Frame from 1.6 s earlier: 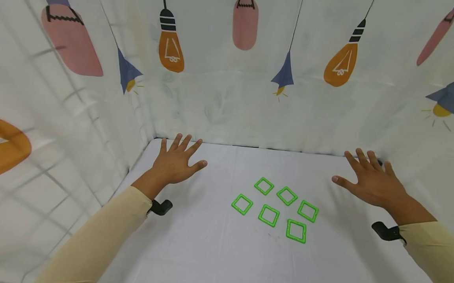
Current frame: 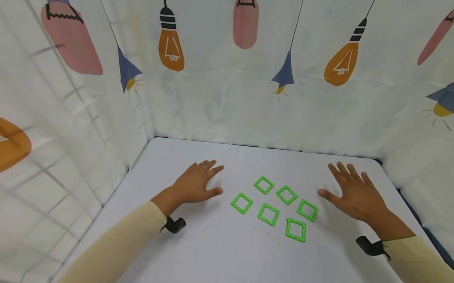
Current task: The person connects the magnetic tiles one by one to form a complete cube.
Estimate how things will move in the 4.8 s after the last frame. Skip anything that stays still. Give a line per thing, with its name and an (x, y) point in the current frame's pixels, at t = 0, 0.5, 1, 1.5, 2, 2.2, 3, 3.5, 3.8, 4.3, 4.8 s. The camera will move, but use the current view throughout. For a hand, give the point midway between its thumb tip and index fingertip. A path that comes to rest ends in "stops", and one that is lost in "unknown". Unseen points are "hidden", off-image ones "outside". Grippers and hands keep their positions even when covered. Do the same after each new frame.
green square magnetic tile: (242, 203) (242, 203) (242, 203) (242, 203) (242, 203) (242, 203) (242, 206) (242, 210) (242, 212) (243, 215) (247, 218)
left hand: (216, 180) (219, 188) (222, 194) (226, 198) (229, 200) (229, 200) (231, 205) (230, 210) (229, 213) (230, 215) (232, 218)
right hand: (322, 179) (318, 184) (316, 186) (312, 190) (307, 192) (305, 193) (297, 197) (290, 202) (286, 204) (279, 209) (272, 214)

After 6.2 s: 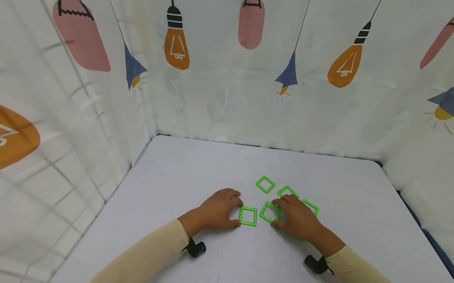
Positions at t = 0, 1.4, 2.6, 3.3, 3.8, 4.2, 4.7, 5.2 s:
green square magnetic tile: (270, 212) (270, 209) (260, 200) (254, 201) (252, 202) stops
right hand: (266, 217) (269, 209) (260, 202) (254, 202) (251, 204) stops

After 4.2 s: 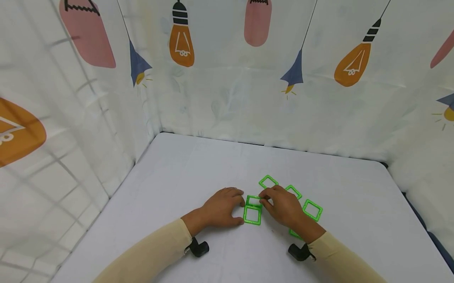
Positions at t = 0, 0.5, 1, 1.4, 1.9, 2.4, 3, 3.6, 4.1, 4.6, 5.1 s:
right hand: (254, 203) (253, 203) (254, 204) (253, 203) (252, 203) (248, 204) (252, 203) (269, 206) (280, 210) (289, 214) (297, 221)

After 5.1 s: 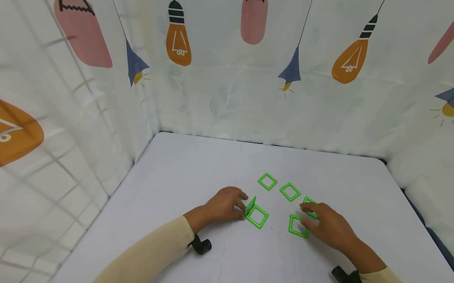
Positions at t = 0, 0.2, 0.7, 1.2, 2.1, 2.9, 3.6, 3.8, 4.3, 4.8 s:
green square magnetic tile: (299, 226) (299, 226) (299, 226) (299, 226) (301, 225) (297, 216) (285, 210) (283, 208) (278, 205) (274, 204)
right hand: (295, 218) (297, 222) (299, 227) (300, 229) (300, 229) (298, 218) (285, 212) (283, 211) (278, 208) (273, 207)

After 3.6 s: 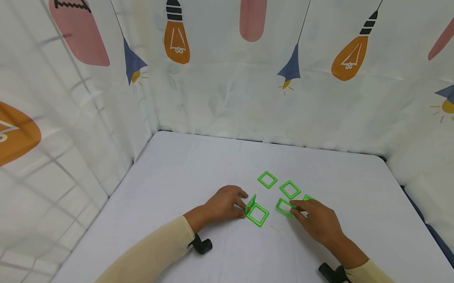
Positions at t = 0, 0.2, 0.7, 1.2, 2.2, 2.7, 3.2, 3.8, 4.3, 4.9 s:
green square magnetic tile: (286, 208) (284, 207) (278, 203) (275, 202) (269, 202) (266, 203) stops
right hand: (286, 211) (284, 210) (278, 206) (273, 205) (267, 204) (263, 205) stops

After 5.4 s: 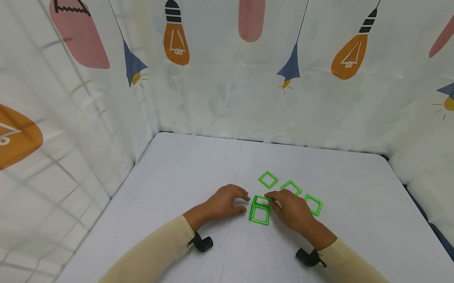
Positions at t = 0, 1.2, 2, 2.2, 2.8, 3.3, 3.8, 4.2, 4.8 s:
green square magnetic tile: (253, 208) (254, 217) stops
left hand: (241, 208) (243, 214) stops
right hand: (261, 204) (255, 201) (278, 200) (285, 200) (297, 202) (307, 204) (315, 207) stops

